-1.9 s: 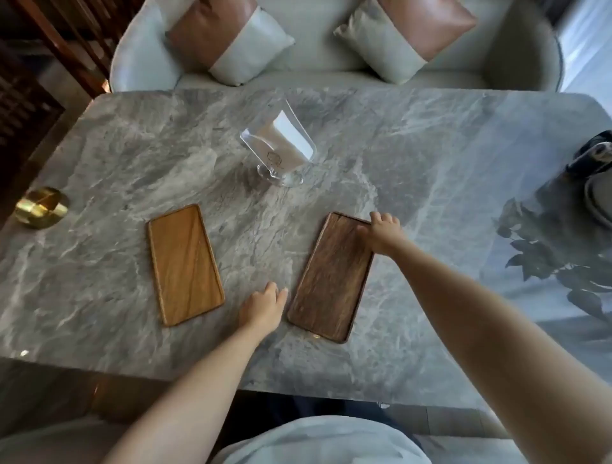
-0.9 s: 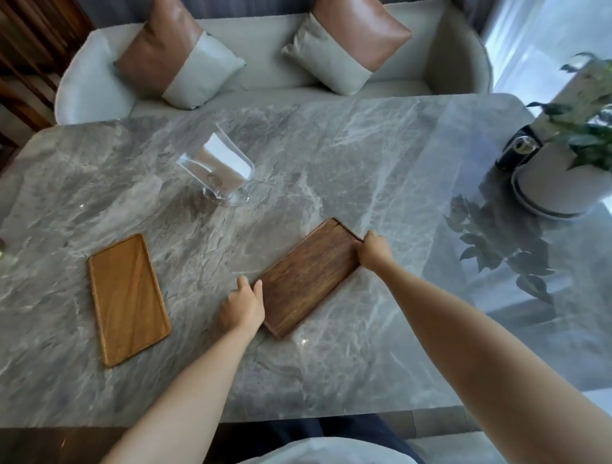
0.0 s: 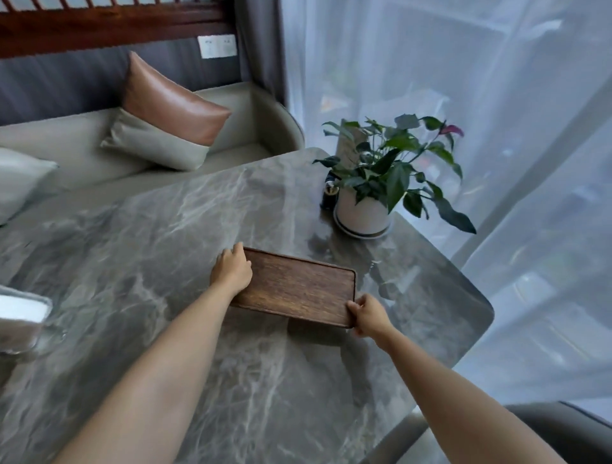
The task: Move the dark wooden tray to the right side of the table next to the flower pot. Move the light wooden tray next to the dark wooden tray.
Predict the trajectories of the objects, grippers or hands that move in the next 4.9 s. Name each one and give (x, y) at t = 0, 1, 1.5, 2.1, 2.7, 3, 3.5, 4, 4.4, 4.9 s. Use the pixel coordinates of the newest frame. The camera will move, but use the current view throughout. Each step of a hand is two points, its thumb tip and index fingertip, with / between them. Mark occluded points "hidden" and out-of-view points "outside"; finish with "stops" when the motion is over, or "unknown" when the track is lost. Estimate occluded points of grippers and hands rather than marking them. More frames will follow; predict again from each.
dark wooden tray: (294, 286) (328, 250) stops
left hand: (247, 258)/(237, 245) (306, 219)/(302, 214) (310, 219)/(305, 203) (271, 219)/(259, 197) (50, 269)/(16, 236) outside outside outside outside outside
right hand: (349, 300)/(355, 308) (362, 272)/(355, 285) (364, 269)/(358, 282) (337, 237)/(360, 223) (116, 258)/(143, 212) outside outside outside outside outside

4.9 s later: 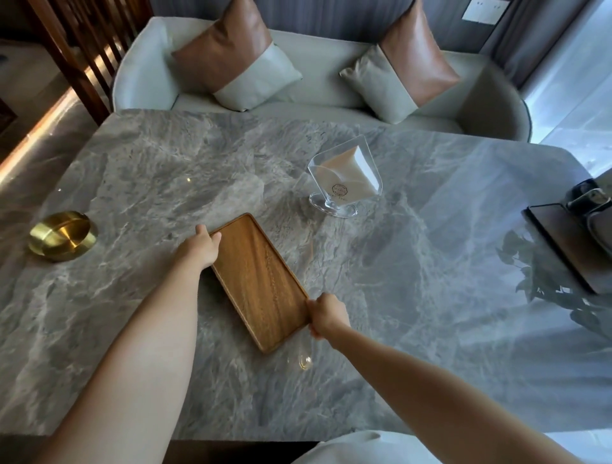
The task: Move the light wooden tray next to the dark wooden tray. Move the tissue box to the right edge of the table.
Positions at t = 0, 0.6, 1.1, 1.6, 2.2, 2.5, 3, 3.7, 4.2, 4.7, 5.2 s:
light wooden tray: (257, 281) (371, 201) (524, 223) (554, 260) (539, 260) (537, 253) (539, 250) stops
clear acrylic tissue box: (345, 178) (345, 178) (345, 178) (345, 178) (345, 178) (345, 178) (345, 178) (345, 178) (345, 178) (345, 176) (360, 175)
left hand: (215, 232)/(199, 235) (306, 137)/(288, 146) (464, 159)/(440, 161) (505, 206)/(480, 204) (496, 213)/(475, 209) (502, 209)/(480, 205) (506, 210)/(485, 202) (475, 165)/(463, 141) (358, 168)/(335, 115) (330, 188)/(332, 147) (346, 185)/(344, 155)
right hand: (309, 297)/(311, 311) (424, 219)/(420, 235) (577, 253)/(582, 266) (603, 290)/outside (583, 287)/(587, 300) (579, 283)/(576, 295) (579, 281)/(580, 294) (542, 200)/(560, 202) (401, 167)/(434, 140) (359, 189)/(379, 158) (376, 189)/(388, 164)

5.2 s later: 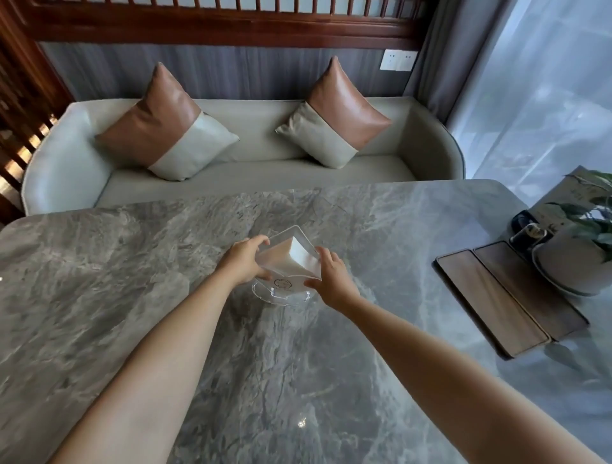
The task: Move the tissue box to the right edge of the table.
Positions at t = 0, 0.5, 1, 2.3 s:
clear acrylic tissue box: (287, 265) (436, 268) outside outside
left hand: (272, 281)/(268, 244) (431, 278)/(424, 236) outside outside
right hand: (305, 281)/(315, 248) (466, 289)/(480, 251) outside outside

